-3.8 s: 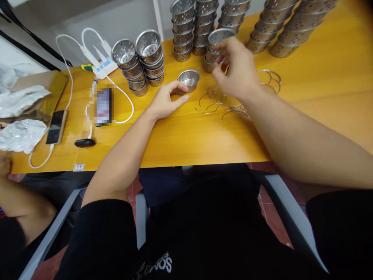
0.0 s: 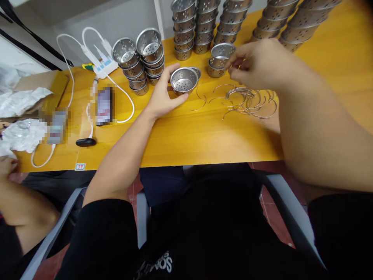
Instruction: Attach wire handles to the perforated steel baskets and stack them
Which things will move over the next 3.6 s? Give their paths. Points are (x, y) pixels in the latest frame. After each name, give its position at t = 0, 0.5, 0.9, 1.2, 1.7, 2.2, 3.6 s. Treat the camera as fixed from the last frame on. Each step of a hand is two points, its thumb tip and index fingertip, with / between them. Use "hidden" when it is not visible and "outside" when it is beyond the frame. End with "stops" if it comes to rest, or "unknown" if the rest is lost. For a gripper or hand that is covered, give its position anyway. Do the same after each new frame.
curved wire handle: (225, 65) (195, 69) (193, 69) (192, 71) (188, 83) (188, 80) (183, 61)
left hand: (190, 97)/(181, 66) (190, 96)/(184, 71) (190, 98)/(187, 72) (193, 104)/(188, 71) (199, 101)/(192, 74) (194, 106)/(192, 77) (190, 96)/(181, 63)
right hand: (227, 75)/(227, 73) (193, 77)/(202, 75) (188, 79)/(196, 78) (187, 81)/(195, 78) (183, 82)/(192, 80) (190, 89)/(199, 86) (188, 91)/(193, 81)

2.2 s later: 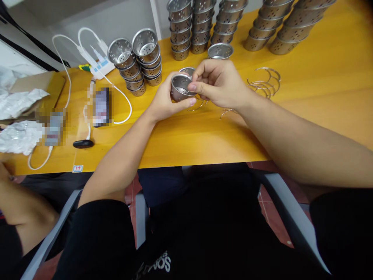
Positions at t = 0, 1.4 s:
perforated steel basket: (182, 86) (179, 78)
curved wire handle: (182, 82) (178, 63)
left hand: (190, 107)/(187, 78) (186, 97)/(177, 64)
right hand: (184, 91)/(194, 87) (183, 92)/(188, 83)

